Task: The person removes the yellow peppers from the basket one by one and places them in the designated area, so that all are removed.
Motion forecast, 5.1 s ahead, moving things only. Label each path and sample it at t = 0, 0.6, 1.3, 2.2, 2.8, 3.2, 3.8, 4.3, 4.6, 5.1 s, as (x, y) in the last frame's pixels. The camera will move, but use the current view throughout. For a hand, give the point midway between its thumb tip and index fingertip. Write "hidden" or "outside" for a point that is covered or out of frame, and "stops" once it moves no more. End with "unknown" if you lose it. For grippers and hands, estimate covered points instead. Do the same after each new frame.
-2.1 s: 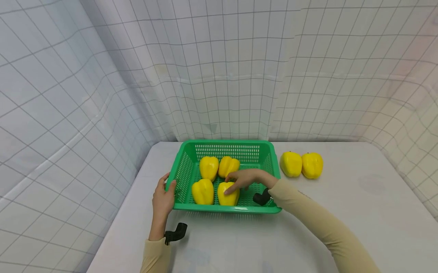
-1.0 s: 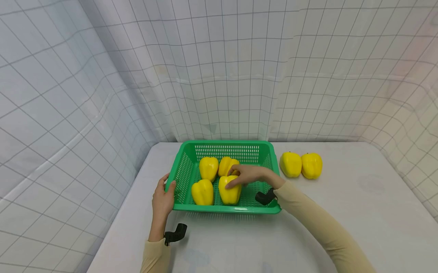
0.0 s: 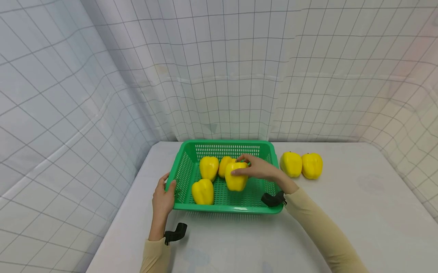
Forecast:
yellow bell pepper: (237, 176) (247, 164) (271, 156) (310, 152) (332, 154) (335, 159) (334, 166) stops
right hand: (228, 167) (241, 154) (267, 146) (307, 140) (332, 144) (335, 150) (337, 158) stops

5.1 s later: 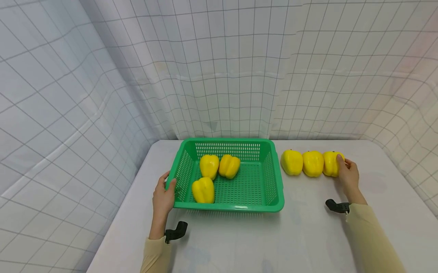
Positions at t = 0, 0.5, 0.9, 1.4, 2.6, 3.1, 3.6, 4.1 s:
right hand: (338, 159) (340, 159) (340, 157) (330, 149) (267, 141) (236, 142) (225, 151) (222, 157)

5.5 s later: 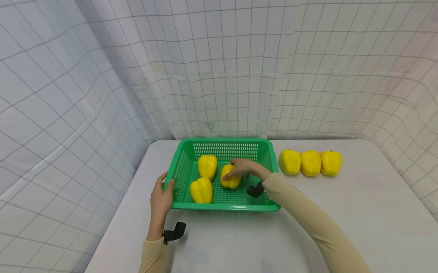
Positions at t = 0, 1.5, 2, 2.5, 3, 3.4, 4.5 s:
yellow bell pepper: (231, 177) (245, 163) (261, 159) (278, 158) (298, 165) (300, 173) (296, 185)
right hand: (219, 170) (236, 159) (253, 153) (273, 151) (292, 158) (295, 168) (291, 179)

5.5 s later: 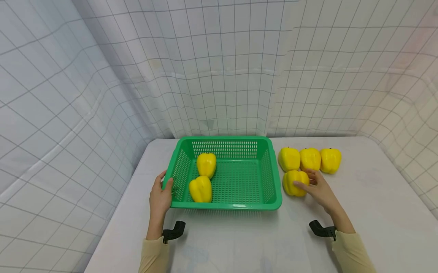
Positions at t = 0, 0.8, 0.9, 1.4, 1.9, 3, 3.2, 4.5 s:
right hand: (294, 174) (273, 156) (266, 156) (232, 158) (205, 170) (191, 184) (191, 184) (194, 180)

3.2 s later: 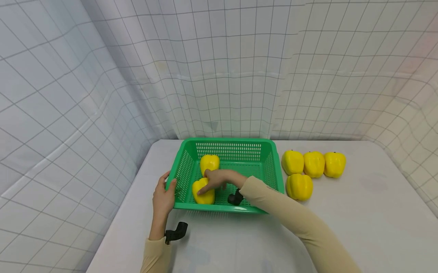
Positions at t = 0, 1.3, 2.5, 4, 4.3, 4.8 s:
yellow bell pepper: (203, 191) (203, 188) (212, 170) (292, 163) (311, 167) (324, 174)
right hand: (194, 185) (198, 181) (205, 163) (285, 152) (306, 156) (324, 165)

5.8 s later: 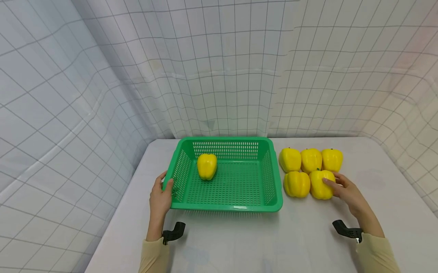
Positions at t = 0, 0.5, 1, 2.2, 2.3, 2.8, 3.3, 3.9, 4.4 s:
right hand: (319, 176) (319, 176) (324, 162) (228, 150) (222, 152) (208, 155) (203, 158) (198, 162) (203, 166)

